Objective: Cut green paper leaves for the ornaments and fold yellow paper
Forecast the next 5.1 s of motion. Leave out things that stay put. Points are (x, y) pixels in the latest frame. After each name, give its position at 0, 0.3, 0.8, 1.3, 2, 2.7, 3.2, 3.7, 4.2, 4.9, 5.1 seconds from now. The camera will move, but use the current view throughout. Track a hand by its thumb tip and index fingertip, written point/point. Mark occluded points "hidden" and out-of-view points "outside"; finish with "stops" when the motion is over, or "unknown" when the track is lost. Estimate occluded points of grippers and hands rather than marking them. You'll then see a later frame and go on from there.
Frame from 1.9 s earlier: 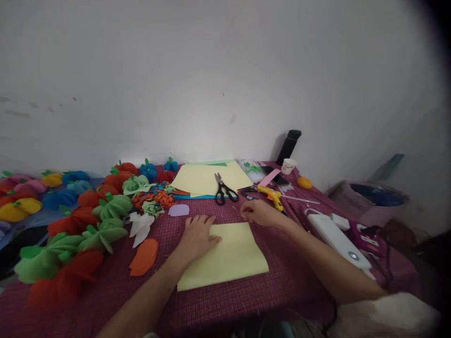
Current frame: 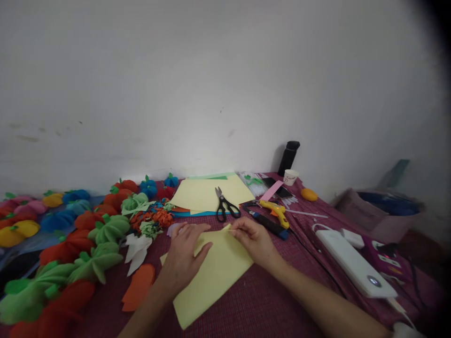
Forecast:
folded yellow paper sheet: (211, 269) (210, 269) (213, 267) (216, 265) (217, 263) (215, 263) (214, 269) (209, 271) (209, 270) (211, 279) (212, 281)
left hand: (209, 243)/(210, 230) (209, 240)/(211, 231) (211, 240)/(213, 228) (219, 236)/(220, 229) (224, 228)/(226, 221) (221, 228)/(228, 222) (224, 231)/(224, 230) (222, 229)/(225, 227) (219, 234)/(219, 230) (222, 254)/(223, 258) (223, 254)/(224, 257)
right hand: (233, 231)/(233, 232) (234, 231)/(232, 230) (234, 228)/(234, 228) (231, 231)/(231, 231) (235, 224)/(235, 224) (234, 226)/(232, 224) (235, 225)/(234, 226) (235, 226)/(234, 225) (234, 226)/(234, 225) (235, 232)/(234, 227) (228, 232)/(228, 229)

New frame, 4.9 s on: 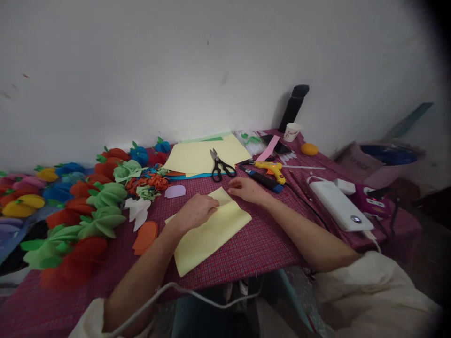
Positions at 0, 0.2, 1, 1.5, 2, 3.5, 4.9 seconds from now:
folded yellow paper sheet: (209, 229) (209, 231) (207, 232) (206, 225) (204, 228) (216, 186) (214, 185)
left hand: (217, 209)/(218, 213) (218, 210)/(219, 212) (218, 207)/(221, 203) (214, 197)/(213, 199) (217, 197)/(212, 200) (180, 173)/(180, 174) (179, 172)/(165, 161)
right hand: (230, 190)/(229, 186) (223, 191)/(223, 188) (223, 199)/(222, 196) (217, 189)/(219, 179) (219, 190)/(216, 187) (251, 156)/(253, 156) (247, 161)/(253, 153)

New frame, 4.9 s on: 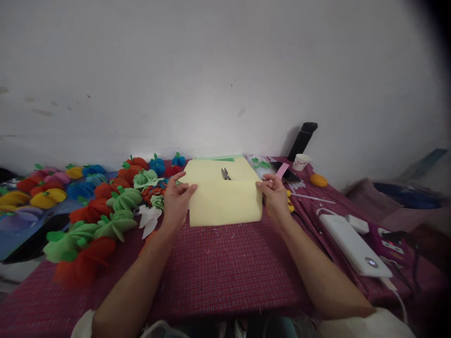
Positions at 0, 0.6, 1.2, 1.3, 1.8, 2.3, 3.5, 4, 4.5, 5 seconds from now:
folded yellow paper sheet: (225, 203) (224, 232) (225, 233) stops
left hand: (197, 186)/(186, 174) (194, 213)/(201, 204) (213, 217)/(221, 214) (213, 218)/(221, 214) (222, 223)/(228, 219) (216, 224)/(231, 213) (216, 223)/(229, 217) (228, 233)/(232, 219) (229, 234)/(232, 222) (232, 249)/(233, 222)
right hand: (258, 184)/(265, 177) (246, 208)/(245, 198) (246, 207)/(242, 203) (246, 207)/(242, 203) (246, 207)/(241, 207) (238, 224)/(229, 221) (213, 319)/(199, 261) (214, 330)/(202, 266) (253, 320)/(240, 262) (246, 305)/(238, 252)

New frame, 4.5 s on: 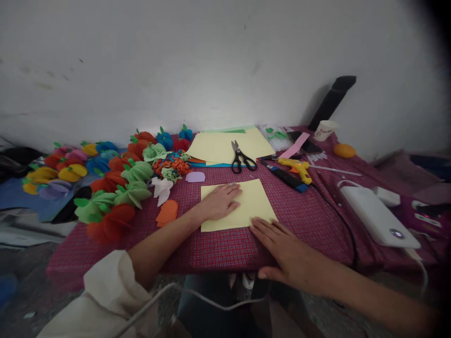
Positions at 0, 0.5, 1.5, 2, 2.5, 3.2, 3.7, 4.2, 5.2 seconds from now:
folded yellow paper sheet: (237, 207) (238, 205) (237, 204) (236, 205) (238, 205) (235, 206) (237, 208) (237, 204) (235, 179)
left hand: (239, 204)/(243, 193) (243, 217)/(243, 193) (242, 226)/(255, 211) (209, 269)/(222, 231) (235, 257)/(234, 221) (213, 273)/(209, 234) (216, 219)/(218, 208) (228, 216)/(230, 209) (211, 171)/(211, 168)
right hand: (263, 275)/(250, 228) (256, 264)/(249, 220) (255, 271)/(246, 223) (263, 270)/(252, 224) (246, 272)/(242, 221) (269, 263)/(267, 224) (268, 185)/(265, 181) (250, 178)/(257, 181) (273, 166)/(267, 166)

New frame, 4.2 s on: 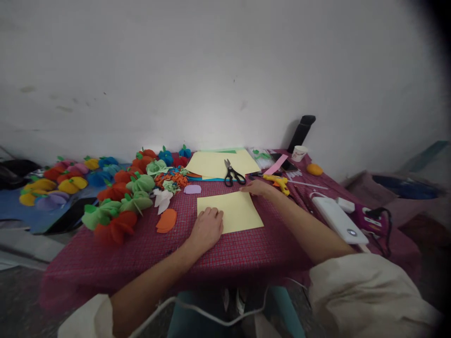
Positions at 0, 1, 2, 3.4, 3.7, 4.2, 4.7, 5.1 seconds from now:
folded yellow paper sheet: (229, 212) (227, 189) (227, 183) (236, 210) (234, 224) (232, 231) stops
left hand: (221, 222)/(223, 216) (208, 182)/(208, 181) (206, 190)/(204, 189) (200, 214)/(194, 201) (206, 207)/(206, 196) (258, 216)/(254, 201) (251, 209)/(245, 192) (247, 208)/(241, 193)
right hand: (240, 190)/(246, 193) (256, 178)/(251, 179) (261, 186)/(252, 184) (236, 234)/(235, 238) (220, 258)/(221, 242) (249, 254)/(249, 226) (264, 294)/(259, 247) (267, 295)/(259, 251)

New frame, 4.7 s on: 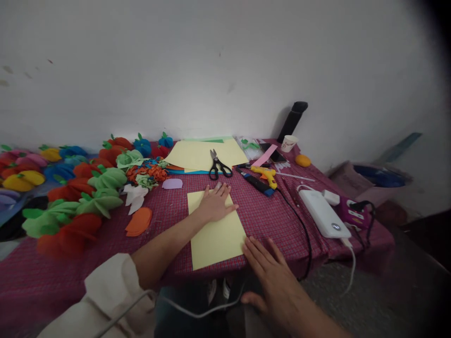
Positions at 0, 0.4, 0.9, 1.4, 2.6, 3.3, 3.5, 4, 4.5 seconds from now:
black and blue utility knife: (258, 184) (258, 184) (258, 184) (258, 184) (258, 184) (258, 184) (258, 184) (249, 179) (284, 236)
left hand: (236, 205)/(231, 186) (232, 204)/(226, 187) (197, 264)/(206, 240) (195, 269)/(204, 243) (192, 216)/(199, 202) (242, 213)/(240, 194) (238, 205)/(233, 187) (224, 205)/(225, 192) (227, 280)/(238, 237)
right hand: (245, 300)/(241, 248) (247, 300)/(242, 253) (248, 297)/(241, 253) (226, 217)/(220, 201) (228, 210)/(227, 195) (239, 285)/(236, 234) (253, 295)/(241, 251) (254, 185)/(253, 177) (294, 248)/(277, 223)

